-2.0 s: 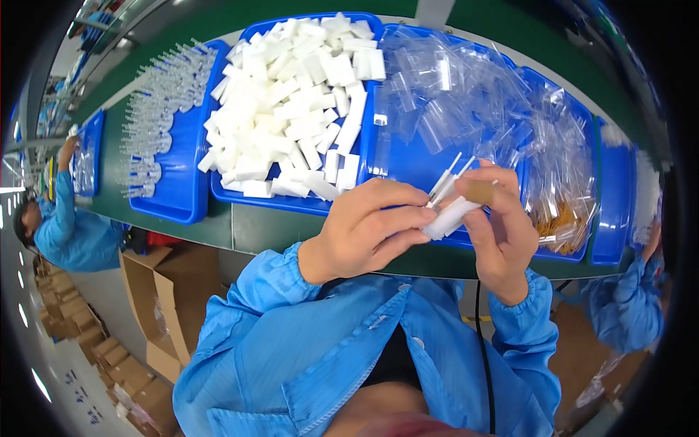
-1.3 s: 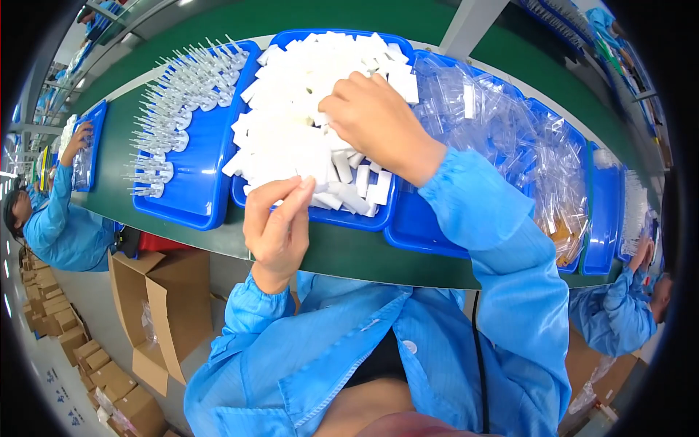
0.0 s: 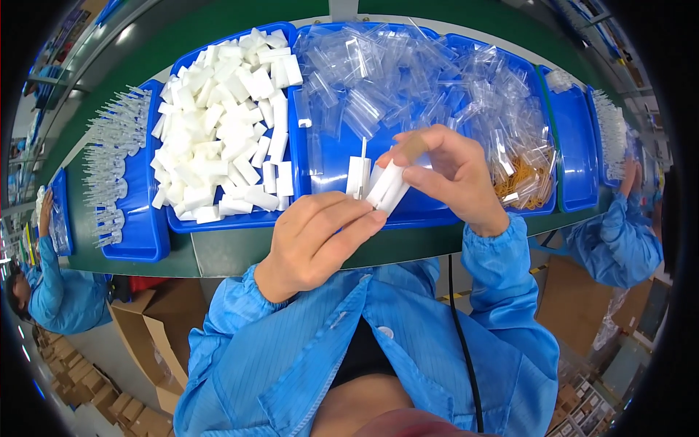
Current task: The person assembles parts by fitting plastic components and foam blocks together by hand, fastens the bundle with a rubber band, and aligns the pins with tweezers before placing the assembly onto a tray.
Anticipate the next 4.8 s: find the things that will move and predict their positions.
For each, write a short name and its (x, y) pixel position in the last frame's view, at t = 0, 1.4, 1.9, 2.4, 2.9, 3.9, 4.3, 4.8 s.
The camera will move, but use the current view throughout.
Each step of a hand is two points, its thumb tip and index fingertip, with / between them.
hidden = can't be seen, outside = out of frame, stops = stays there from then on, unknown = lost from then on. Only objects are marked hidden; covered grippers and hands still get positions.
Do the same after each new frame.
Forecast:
plastic pin holder with white foam blocks: (369, 186) (358, 171) (216, 198) (207, 192) (337, 198) (363, 185) stops
white foam block: (388, 186) (371, 175) hidden hidden hidden hidden hidden hidden
white foam block: hidden hidden hidden (226, 129) (352, 149) (376, 196) (376, 184) hidden
left hand: (363, 226)/(380, 210) (362, 210)/(356, 193) (226, 194)/(205, 189) (216, 212)/(198, 210) (333, 240)/(339, 227) (360, 219)/(352, 186) (365, 225)/(373, 205) (363, 214)/(368, 190)
right hand: (407, 173)/(398, 156) (495, 422)/(460, 400) (324, 204)/(313, 189) (236, 140)/(216, 116) (357, 137)/(343, 114) (382, 193)/(384, 177) (386, 223)/(392, 205) (401, 195)/(403, 168)

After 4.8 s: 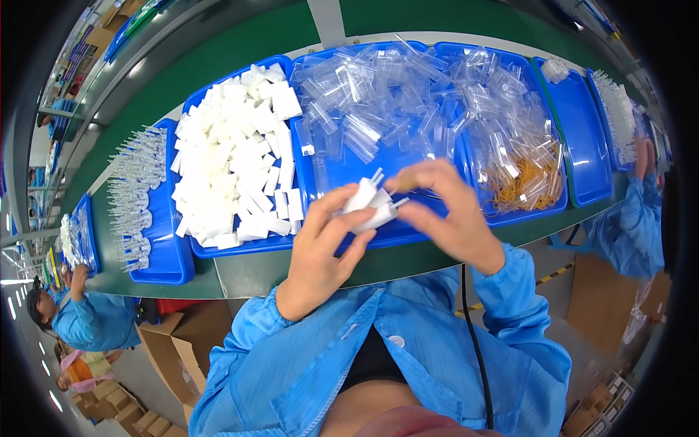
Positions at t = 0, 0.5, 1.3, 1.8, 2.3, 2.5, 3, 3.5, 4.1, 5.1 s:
plastic pin holder with white foam blocks: (370, 204) (359, 199) (366, 201) (359, 200) (365, 205) (367, 205) (377, 210) (374, 223) (373, 209) (375, 205)
clear plastic sleeve: hidden (414, 155) (397, 186) (390, 185) (396, 190) (390, 197) (390, 214) (383, 229) hidden hidden
clear plastic sleeve: hidden hidden hidden hidden hidden hidden hidden hidden (418, 145) (399, 186)
left hand: (371, 233)/(371, 211) (357, 220)/(349, 199) (366, 221)/(362, 203) (366, 214)/(359, 195) (371, 219)/(366, 200) (373, 220)/(368, 199) (373, 243)/(353, 208) (369, 237)/(365, 207) (378, 232)/(379, 210) (373, 221)/(370, 200)
right hand: (403, 213)/(402, 187) (429, 156)/(424, 124) (397, 193)/(405, 155) (389, 193)/(398, 160) (398, 193)/(401, 165) (393, 197)/(396, 171) (402, 203)/(403, 181) (397, 225)/(396, 193) (425, 159)/(428, 149) (399, 191)/(410, 161)

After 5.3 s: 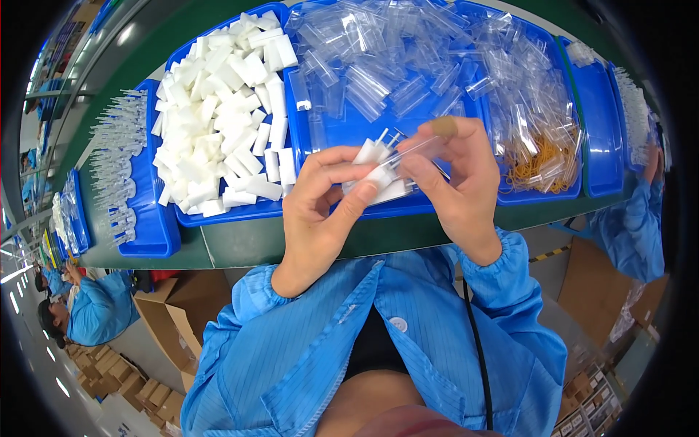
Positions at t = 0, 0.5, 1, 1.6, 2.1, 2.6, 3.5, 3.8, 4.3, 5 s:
plastic pin holder with white foam blocks: (379, 173) (373, 171) (391, 180) (395, 188) (376, 175) (366, 172) (383, 170) (382, 171) (388, 173) (395, 180)
clear plastic sleeve: (407, 155) (410, 161) (412, 175) (407, 195) hidden hidden hidden hidden hidden hidden
clear plastic sleeve: hidden hidden hidden (412, 93) (412, 93) (421, 85) (421, 156) (420, 159) (413, 169) (407, 184)
left hand: (374, 188)/(372, 167) (381, 191)/(376, 170) (370, 211)/(365, 177) (384, 221)/(367, 173) (374, 198)/(371, 171) (363, 193)/(358, 169) (388, 183)/(384, 163) (390, 180)/(384, 160) (390, 193)/(391, 163) (383, 215)/(373, 187)
right hand: (405, 163)/(425, 128) (414, 161)/(429, 134) (431, 154)/(429, 133) (416, 199)/(430, 161) (437, 128)/(429, 110) (422, 118)/(425, 75) (415, 167)/(437, 128) (415, 170)/(436, 133) (418, 163)/(425, 139) (413, 192)/(424, 153)

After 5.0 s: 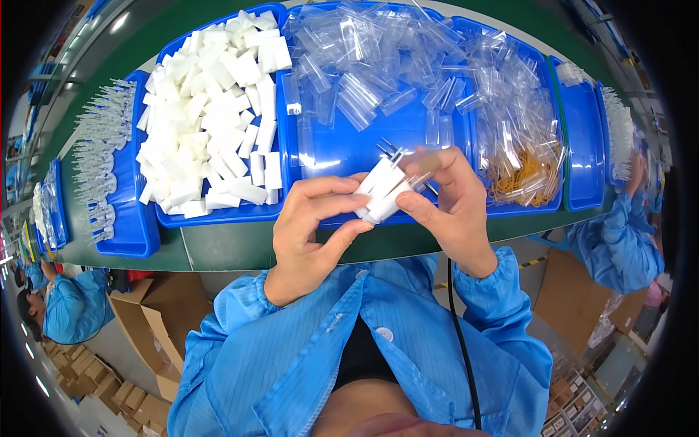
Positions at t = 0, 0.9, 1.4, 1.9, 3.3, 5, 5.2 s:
plastic pin holder with white foam blocks: (381, 190) (377, 189) (367, 193) (361, 184) (380, 182) (391, 179) (381, 172)
clear plastic sleeve: (398, 101) (398, 101) (405, 112) (414, 126) (416, 178) (411, 186) (401, 183)
left hand: (367, 224)/(360, 196) (377, 220)/(382, 188) (367, 220)/(372, 199) (359, 207)/(363, 182) (385, 193)/(384, 178) (376, 204)/(372, 161) (378, 196)/(367, 151)
right hand: (399, 203)/(412, 164) (402, 197)/(401, 184) (411, 125)/(400, 110) (415, 131)/(421, 96) (414, 182)/(435, 150) (438, 169)/(428, 148) (437, 165)/(435, 136)

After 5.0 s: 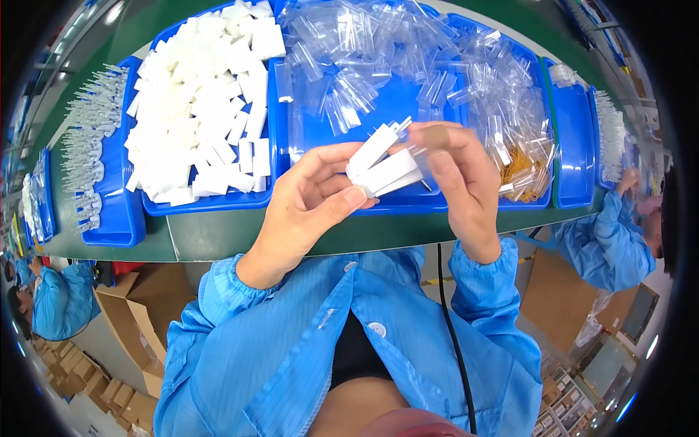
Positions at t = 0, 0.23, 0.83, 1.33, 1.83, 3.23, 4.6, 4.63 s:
plastic pin holder with white foam blocks: (381, 164) (371, 157) (342, 151) (361, 167) (157, 151) (296, 138) (367, 165) (367, 166)
left hand: (366, 189)/(362, 147) (368, 179)/(358, 137) (351, 184)/(324, 122) (354, 194)/(342, 165) (161, 166)/(136, 156) (291, 164)/(265, 127) (371, 193)/(372, 169) (373, 193)/(374, 168)
right hand: (430, 154)/(420, 133) (429, 151)/(428, 121) (420, 172)/(413, 153) (395, 163)/(402, 133) (226, 126)/(204, 121) (363, 149)/(357, 139) (412, 165)/(432, 137) (414, 165)/(434, 136)

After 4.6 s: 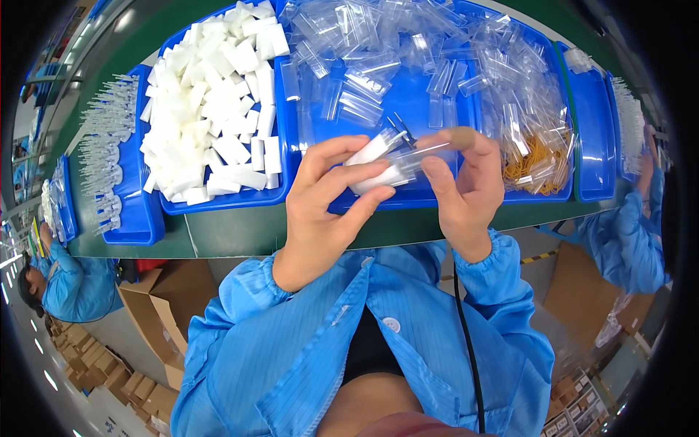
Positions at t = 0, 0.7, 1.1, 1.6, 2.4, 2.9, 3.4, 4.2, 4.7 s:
plastic pin holder with white foam blocks: (377, 163) (370, 160) (375, 162) (378, 168) (390, 153) (405, 175) (396, 163) (380, 168) (350, 167)
clear plastic sleeve: (417, 157) (411, 161) (416, 160) (416, 168) (417, 154) (417, 179) (407, 168) hidden hidden
left hand: (384, 190)/(383, 165) (378, 176)/(372, 154) (375, 172)/(375, 156) (387, 188)/(383, 169) (376, 184)/(383, 151) (385, 207)/(382, 173) (386, 201)/(373, 144) (396, 184)/(415, 165) (386, 189)/(379, 157)
right hand: (424, 161)/(444, 131) (416, 164)/(434, 143) (420, 160)/(435, 136) (421, 168)/(440, 143) (429, 144)/(438, 120) (443, 162)/(451, 126) (420, 160)/(427, 127) (396, 197)/(397, 149) (456, 188)/(471, 158)

